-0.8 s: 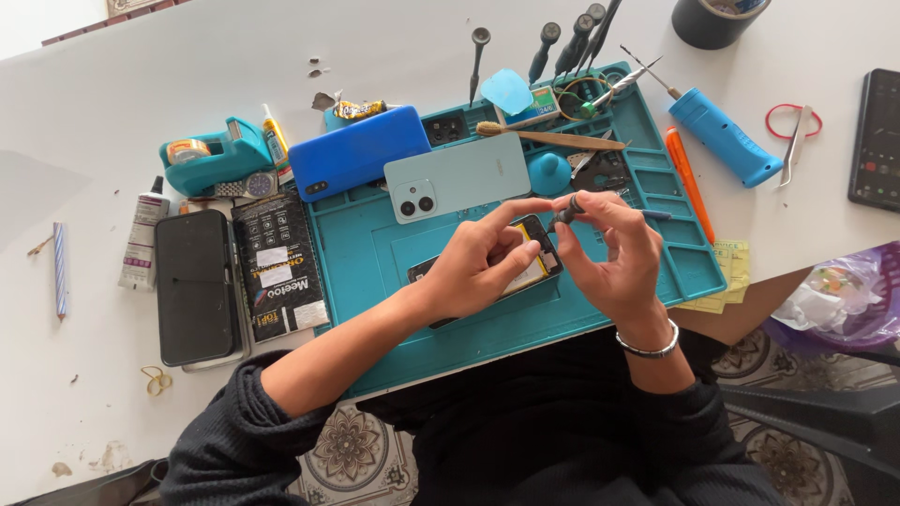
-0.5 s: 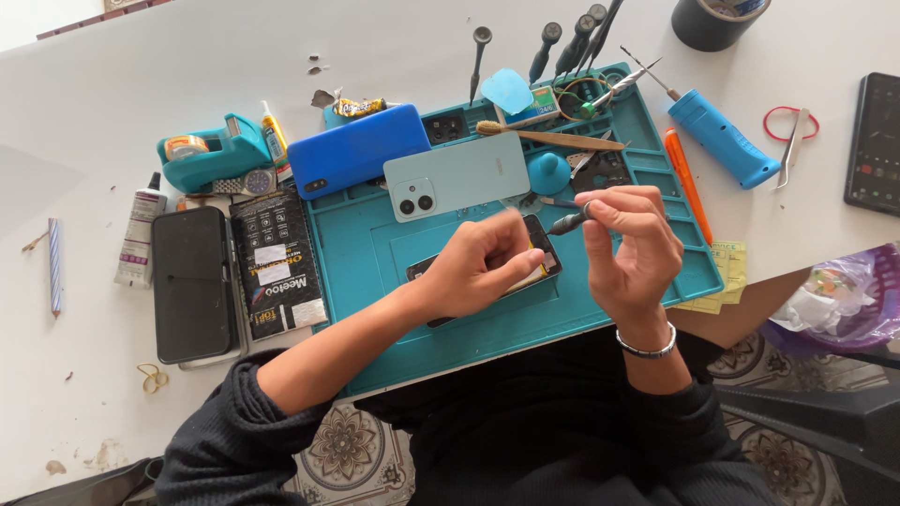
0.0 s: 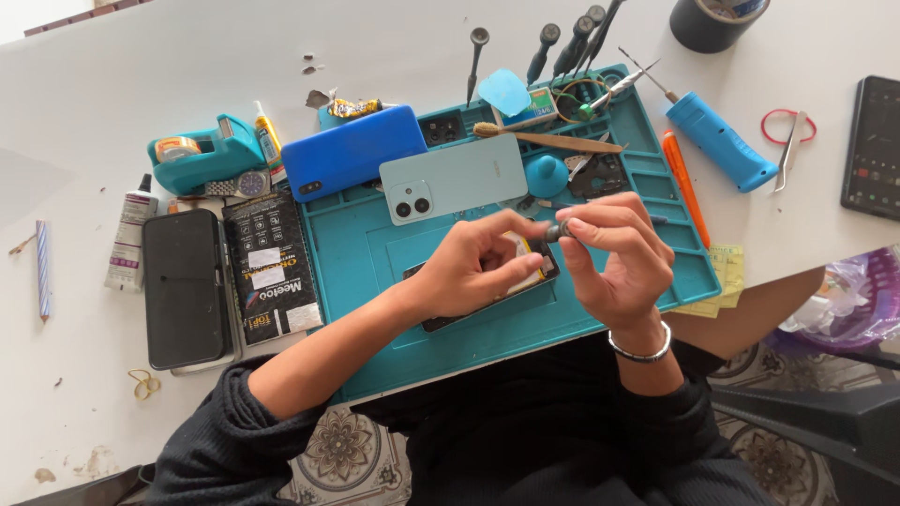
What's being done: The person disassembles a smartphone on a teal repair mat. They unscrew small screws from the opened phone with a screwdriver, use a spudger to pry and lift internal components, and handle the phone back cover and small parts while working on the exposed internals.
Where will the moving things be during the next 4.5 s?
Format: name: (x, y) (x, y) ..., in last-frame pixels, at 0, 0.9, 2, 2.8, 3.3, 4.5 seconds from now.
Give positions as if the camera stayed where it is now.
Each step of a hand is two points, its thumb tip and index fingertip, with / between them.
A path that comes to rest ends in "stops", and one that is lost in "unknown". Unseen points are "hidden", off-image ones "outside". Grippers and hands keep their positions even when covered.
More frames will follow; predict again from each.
small black precision screwdriver: (555, 232) (586, 205) (477, 249) (485, 273) (441, 262) (493, 311)
thin blue spudger with metal tips: (553, 205) (553, 205) (553, 205) (555, 255) (529, 240) (552, 295)
left hand: (531, 257)/(525, 260) (531, 297)/(527, 247) (510, 237)/(500, 231) (520, 251)/(511, 248) (479, 231)/(484, 234) (534, 288)/(526, 288)
right hand: (558, 232)/(575, 226) (570, 219)/(606, 184) (511, 288)/(522, 281) (577, 269)/(573, 254) (587, 257)/(580, 252) (546, 317)/(543, 309)

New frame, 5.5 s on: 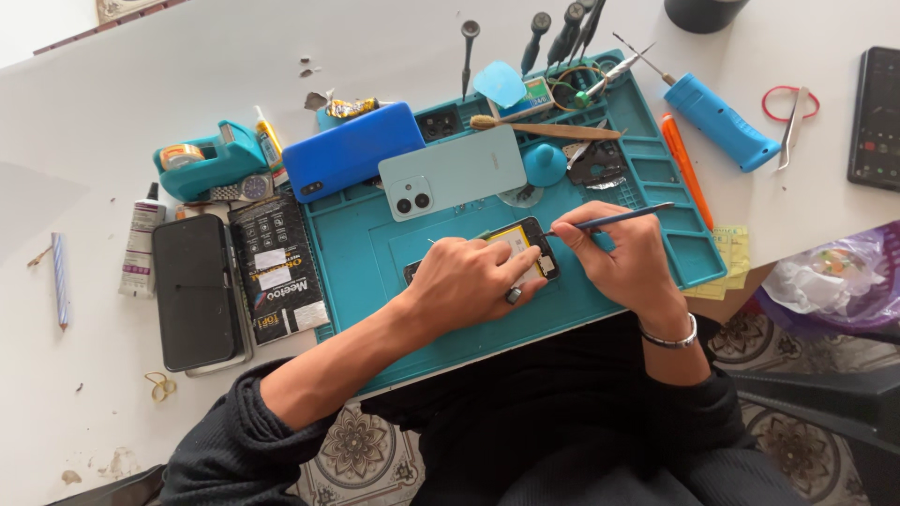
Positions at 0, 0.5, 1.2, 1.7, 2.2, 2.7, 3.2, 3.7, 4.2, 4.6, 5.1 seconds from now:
small black precision screwdriver: (513, 294) (511, 288) (509, 288) (510, 286) (510, 285) (512, 283) (516, 276) (517, 276) (527, 284) (534, 298) (532, 290)
thin blue spudger with metal tips: (613, 218) (616, 222) (615, 221) (613, 216) (613, 215) (597, 215) (605, 295) (620, 276) (557, 221) (519, 235) (494, 173)
left hand: (538, 282)/(531, 254) (533, 276)/(533, 251) (531, 276)/(532, 251) (531, 277)/(531, 249) (532, 276)/(532, 249) (533, 273)/(536, 246) (539, 266)/(539, 245) (539, 265)/(541, 244) (542, 264)/(539, 239) (549, 283)/(537, 233) (546, 277)/(536, 229)
right hand: (557, 226)/(562, 223) (559, 234)/(563, 229) (559, 236)/(559, 230) (562, 231)/(561, 225) (567, 231)/(565, 227) (566, 235)/(562, 226) (586, 278)/(563, 259) (598, 273)/(576, 256) (561, 234)/(560, 217) (552, 238)/(576, 230) (512, 200)/(519, 187)

